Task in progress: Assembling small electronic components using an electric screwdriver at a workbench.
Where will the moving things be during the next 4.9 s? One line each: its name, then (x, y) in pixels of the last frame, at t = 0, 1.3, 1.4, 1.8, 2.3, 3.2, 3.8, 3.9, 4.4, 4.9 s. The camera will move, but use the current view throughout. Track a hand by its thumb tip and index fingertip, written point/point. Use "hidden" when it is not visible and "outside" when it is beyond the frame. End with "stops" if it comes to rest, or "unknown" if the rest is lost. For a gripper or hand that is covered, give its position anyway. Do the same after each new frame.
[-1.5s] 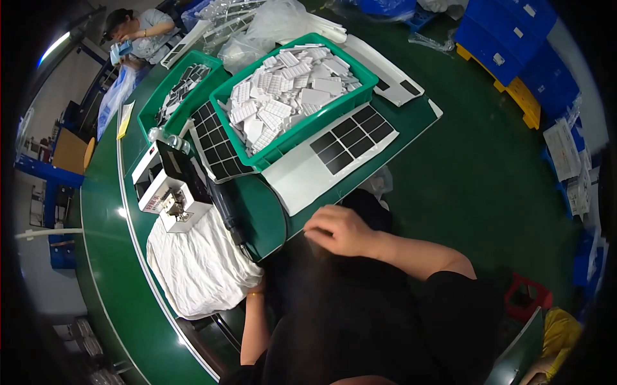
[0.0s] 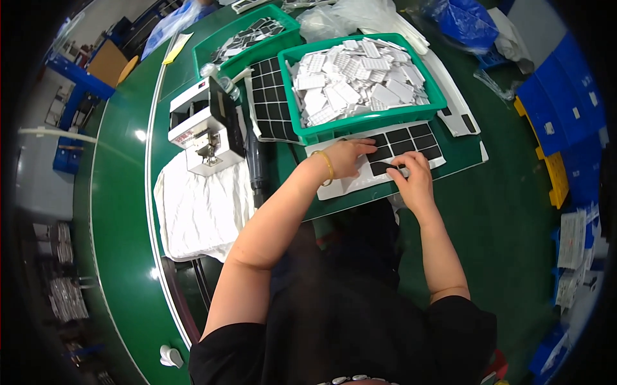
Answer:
black adhesive pad: (382, 168) (383, 116) (366, 121) (358, 154) (348, 198) (346, 199) (347, 199) (345, 198) (335, 189) (336, 189)
small white plastic cover: hidden (345, 144) (355, 162) (348, 189) (347, 192) (348, 193) (348, 193) (346, 192) (339, 180) (340, 183)
left hand: (354, 173)/(375, 149) (338, 144)/(337, 132) (352, 172)/(350, 159) (339, 209)/(335, 180) (342, 214)/(333, 183) (345, 213)/(338, 185) (344, 211)/(337, 186) (342, 209)/(336, 186) (327, 192)/(320, 181) (329, 197)/(324, 187)
right hand: (391, 171)/(396, 163) (382, 156)/(395, 125) (365, 168)/(380, 130) (363, 182)/(371, 154) (359, 198)/(372, 171) (357, 198)/(371, 175) (354, 198)/(368, 178) (354, 200)/(365, 184) (356, 188)/(360, 179) (356, 181)/(373, 175)

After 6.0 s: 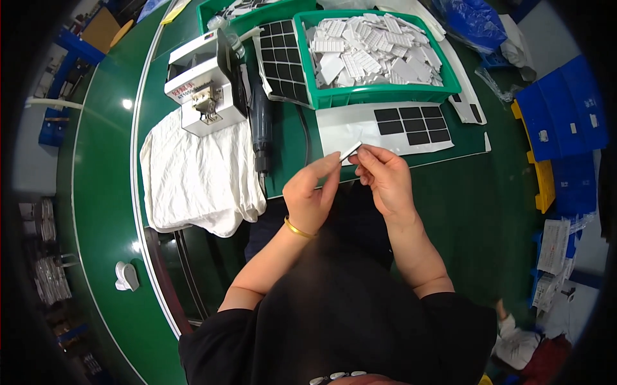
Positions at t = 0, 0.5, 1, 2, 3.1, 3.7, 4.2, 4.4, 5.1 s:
black adhesive pad: (352, 152) (344, 149) (339, 147) (340, 153) (343, 161) (338, 169) outside hidden hidden
small white plastic cover: (350, 150) (342, 146) (337, 144) (338, 150) (343, 160) (336, 169) outside hidden hidden
left hand: (336, 166)/(334, 161) (329, 157)/(324, 151) (325, 158)/(320, 152) (327, 162)/(323, 156) (327, 163)/(324, 155) (336, 178)/(332, 165) (280, 212)/(278, 192) (262, 234)/(258, 233) (257, 157)/(247, 136)
right hand: (363, 152)/(356, 147) (355, 156)/(358, 156) (352, 155)/(360, 140) (356, 151)/(361, 149) (361, 162)/(356, 150) (354, 163)/(348, 157) (281, 2)/(280, 9) (257, 113)/(268, 110) (291, 114)/(289, 84)

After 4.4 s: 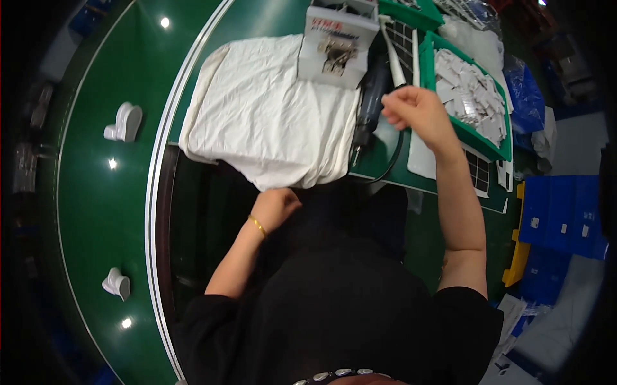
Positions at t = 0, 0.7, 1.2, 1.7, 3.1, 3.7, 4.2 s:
white toy toilet: (117, 283) (117, 283) (117, 283) (117, 283) (117, 283) (149, 89) (293, 156)
dark electric screwdriver: (371, 99) (371, 99) (371, 99) (371, 99) (371, 99) (385, 77) (397, 94)
left hand: (303, 204)/(296, 201) (330, 127)/(327, 103) (339, 171)/(340, 155) (292, 163)/(306, 151) (209, 98)/(206, 80) (157, 75)/(150, 57) (287, 142)/(297, 105)
right hand: (389, 94)/(390, 96) (389, 109)/(398, 84) (408, 116)/(415, 84) (409, 116)/(417, 82) (397, 127)/(407, 97) (386, 113)/(400, 90) (392, 126)/(396, 111)

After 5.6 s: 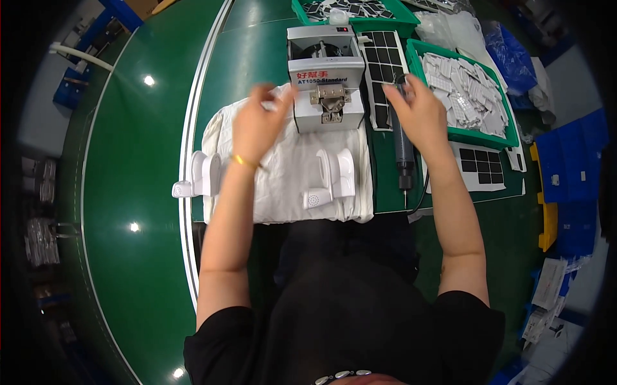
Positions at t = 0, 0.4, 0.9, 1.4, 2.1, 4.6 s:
white toy toilet: (331, 178) (331, 178) (331, 178) (331, 178) (331, 178) (363, 212)
dark electric screwdriver: (402, 140) (409, 134) (409, 134) (409, 134) (409, 134) (432, 28)
white screw feeder machine: (326, 78) (327, 77) (350, 82) stops
left hand: (297, 93)/(272, 91) (285, 59)/(319, 66) (291, 92)/(288, 75) (306, 232)/(294, 166) (354, 226)/(347, 146) (354, 233)/(369, 205)
right hand: (386, 91)/(411, 76) (344, 52)/(345, 56) (376, 138)/(386, 117) (397, 212)/(387, 200) (372, 215)/(382, 161) outside

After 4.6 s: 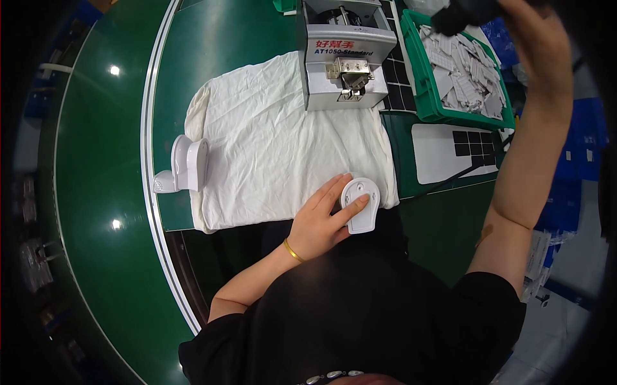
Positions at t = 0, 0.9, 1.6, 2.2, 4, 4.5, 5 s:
white toy toilet: (360, 204) (359, 203) (361, 204) (363, 202) (291, 171) (213, 28) outside
dark electric screwdriver: (472, 12) (395, 28) (460, 189) (464, 208) (435, 116) stops
left hand: (349, 224)/(367, 197) (355, 228)/(369, 200) (354, 226)/(369, 199) (356, 226)/(371, 198) (261, 149)/(342, 175) (226, 36)/(210, 17) (228, 5)/(189, 3)

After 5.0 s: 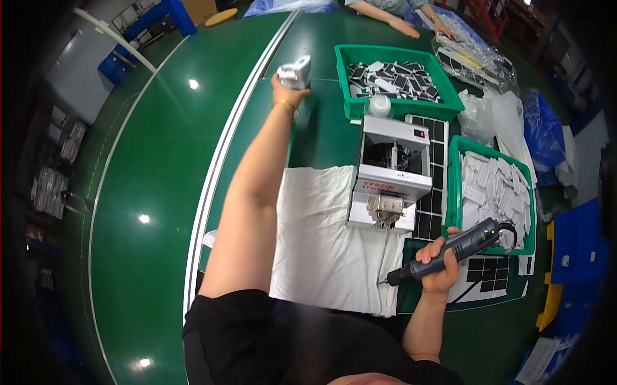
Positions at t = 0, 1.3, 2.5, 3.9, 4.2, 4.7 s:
white toy toilet: (210, 239) (357, 313) (356, 313) (338, 311) (296, 236) (298, 117)
white toy toilet: (295, 74) hidden hidden hidden (309, 55) (309, 55)
dark electric screwdriver: (453, 250) (447, 185) (433, 318) (471, 249) (445, 238) (442, 235)
left hand: (310, 90)/(277, 73) (357, 325)/(368, 302) (352, 321)/(374, 306) (326, 320)/(336, 259) (276, 243)/(315, 217) (308, 130)/(299, 114)
right hand: (449, 250)/(450, 227) (422, 179)/(430, 147) (380, 309)/(406, 277) (476, 232)/(479, 216) (440, 225)/(445, 208) (437, 226)/(440, 208)

